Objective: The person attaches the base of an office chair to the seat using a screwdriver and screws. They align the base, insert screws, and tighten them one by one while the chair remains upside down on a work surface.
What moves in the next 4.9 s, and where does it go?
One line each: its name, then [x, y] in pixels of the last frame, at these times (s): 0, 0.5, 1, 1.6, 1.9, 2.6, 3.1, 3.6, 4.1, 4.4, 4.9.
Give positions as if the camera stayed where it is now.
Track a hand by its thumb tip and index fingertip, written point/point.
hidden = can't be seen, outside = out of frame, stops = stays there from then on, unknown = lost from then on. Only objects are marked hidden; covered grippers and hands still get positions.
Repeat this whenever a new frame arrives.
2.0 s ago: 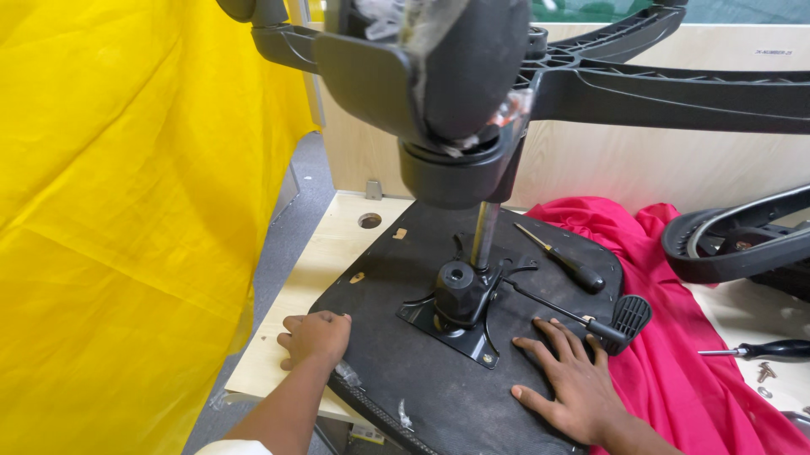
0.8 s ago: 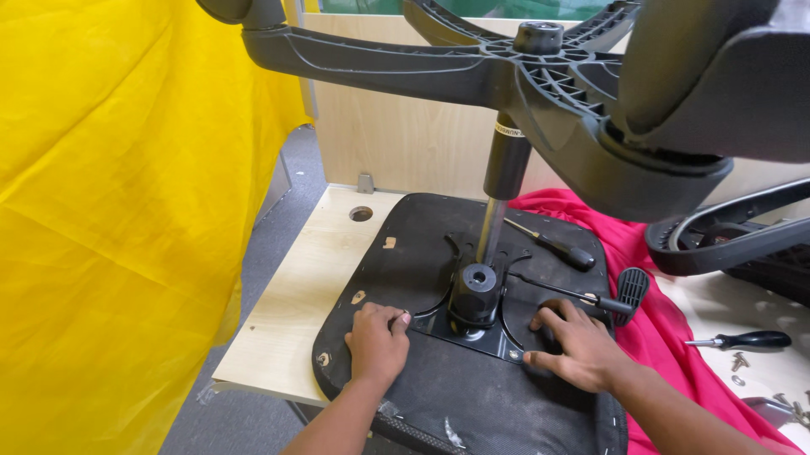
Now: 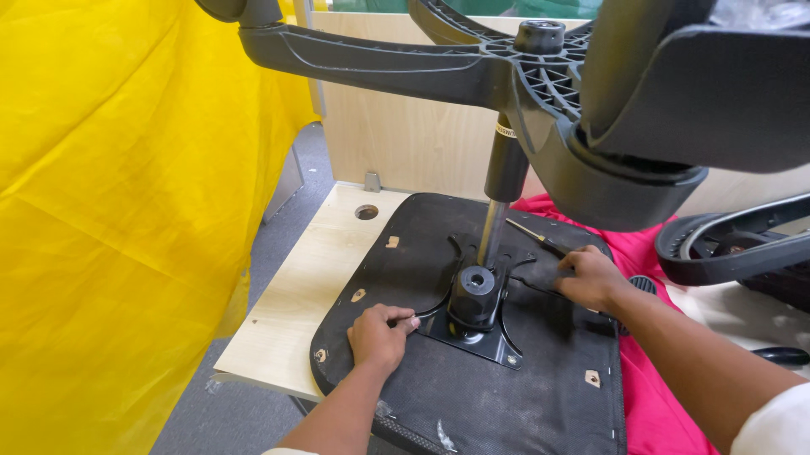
black-handled screwdriver: [552, 246] [551, 247] [563, 246] [571, 253] [505, 283] [433, 275] [423, 272] [413, 268] [407, 268] stops
right hand: [557, 285]/[562, 268] [558, 289]/[572, 258] [570, 263]/[575, 244] [598, 213]/[607, 217] [521, 248]/[533, 230] [445, 248]/[452, 223] [439, 252]/[430, 228] [424, 247]/[418, 225] [409, 250]/[410, 233] [409, 249]/[401, 227] [394, 248]/[417, 226]

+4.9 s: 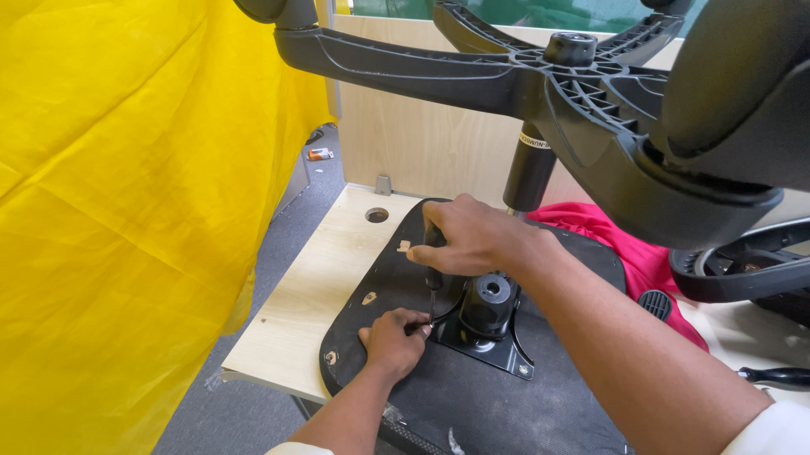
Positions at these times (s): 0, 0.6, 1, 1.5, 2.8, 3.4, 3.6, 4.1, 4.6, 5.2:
right hand: [418, 253]/[440, 231] [427, 234]/[455, 246] [421, 250]/[443, 241] [425, 261]/[435, 243] [427, 259]/[434, 239] [430, 251]/[444, 239] [439, 253]/[447, 245] [437, 253]/[443, 243] [423, 259]/[435, 242] [412, 255]/[422, 241]

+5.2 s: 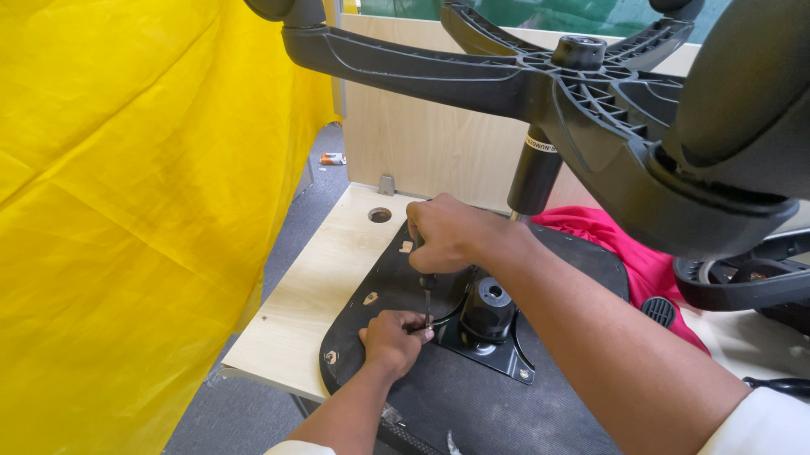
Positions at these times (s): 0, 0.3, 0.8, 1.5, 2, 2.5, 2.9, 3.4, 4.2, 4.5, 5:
black-handled screwdriver: [427, 278] [434, 275] [440, 274] [434, 276] [436, 271] [443, 281] [451, 271] [461, 269] [454, 272] [452, 272] [444, 274]
right hand: [419, 255]/[429, 242] [425, 249]/[453, 257] [438, 248]/[461, 264] [428, 255]/[442, 248] [431, 253]/[448, 256] [432, 254]/[455, 268] [448, 234]/[460, 244] [460, 231]/[474, 241] [448, 238]/[463, 244] [450, 236]/[462, 243] [438, 241]/[458, 251]

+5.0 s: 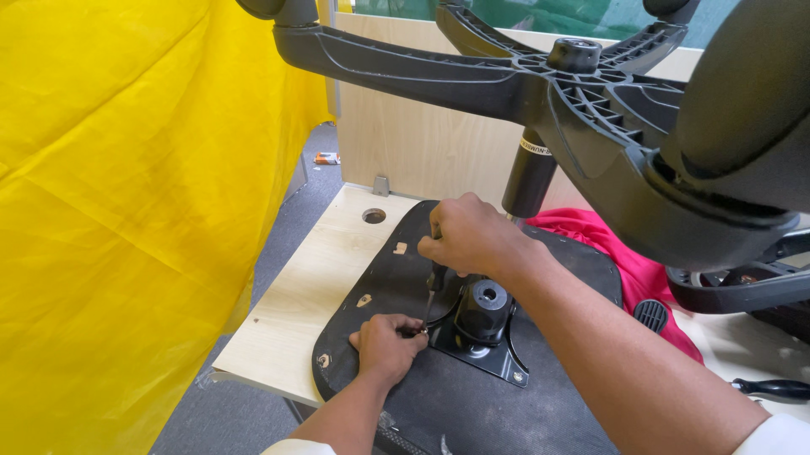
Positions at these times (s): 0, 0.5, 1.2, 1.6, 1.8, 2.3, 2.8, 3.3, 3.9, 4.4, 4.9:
right hand: [430, 242]/[451, 253] [425, 243]/[449, 252] [425, 253]/[445, 251] [433, 253]/[448, 250] [430, 247]/[462, 261] [426, 252]/[438, 242] [434, 246]/[451, 250] [429, 249]/[460, 258] [433, 257]/[438, 244] [435, 265]/[442, 254] [440, 250]/[448, 239]

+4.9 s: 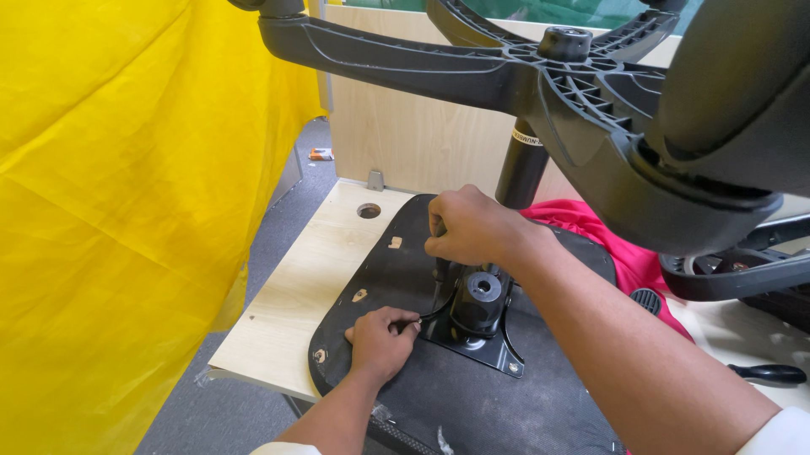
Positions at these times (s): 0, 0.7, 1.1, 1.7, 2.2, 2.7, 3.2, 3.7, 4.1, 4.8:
black-handled screwdriver: [440, 268] [440, 268] [452, 264] [450, 281] [452, 281] [453, 282] [441, 270] [431, 266] stops
left hand: [416, 327]/[416, 321] [431, 341]/[428, 337] [413, 317]/[411, 319] [415, 314]/[412, 318] [420, 314]/[417, 319] [420, 315]/[417, 320] [421, 318]/[417, 324] [422, 330]/[416, 321] [422, 331]/[417, 323] [430, 327]/[419, 324]
right hand: [435, 247]/[443, 236] [436, 249]/[446, 239] [447, 242]/[456, 233] [442, 261]/[449, 244] [444, 258]/[451, 244] [443, 258]/[451, 245] [438, 243]/[440, 232] [428, 239]/[432, 230] [420, 243]/[426, 232] [428, 239]/[441, 241]

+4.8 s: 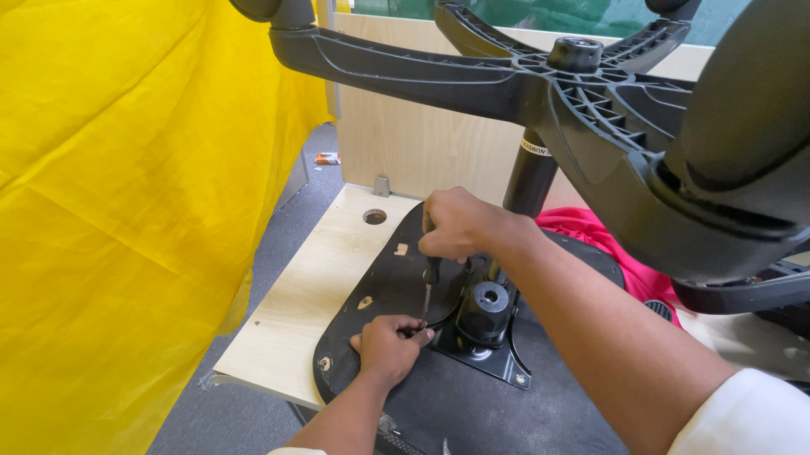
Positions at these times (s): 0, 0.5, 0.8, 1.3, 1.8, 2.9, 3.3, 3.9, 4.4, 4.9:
black-handled screwdriver: [432, 268] [427, 271] [422, 266] [420, 266] [420, 267] [434, 267] [432, 269] [430, 290] [438, 280] [454, 271]
right hand: [430, 245]/[443, 247] [427, 254]/[422, 236] [424, 254]/[417, 238] [412, 254]/[421, 237] [408, 253]/[418, 238] [422, 238]/[453, 245] [424, 250]/[440, 245] [424, 266]/[447, 267] [434, 259]/[456, 258] [453, 246]/[472, 245]

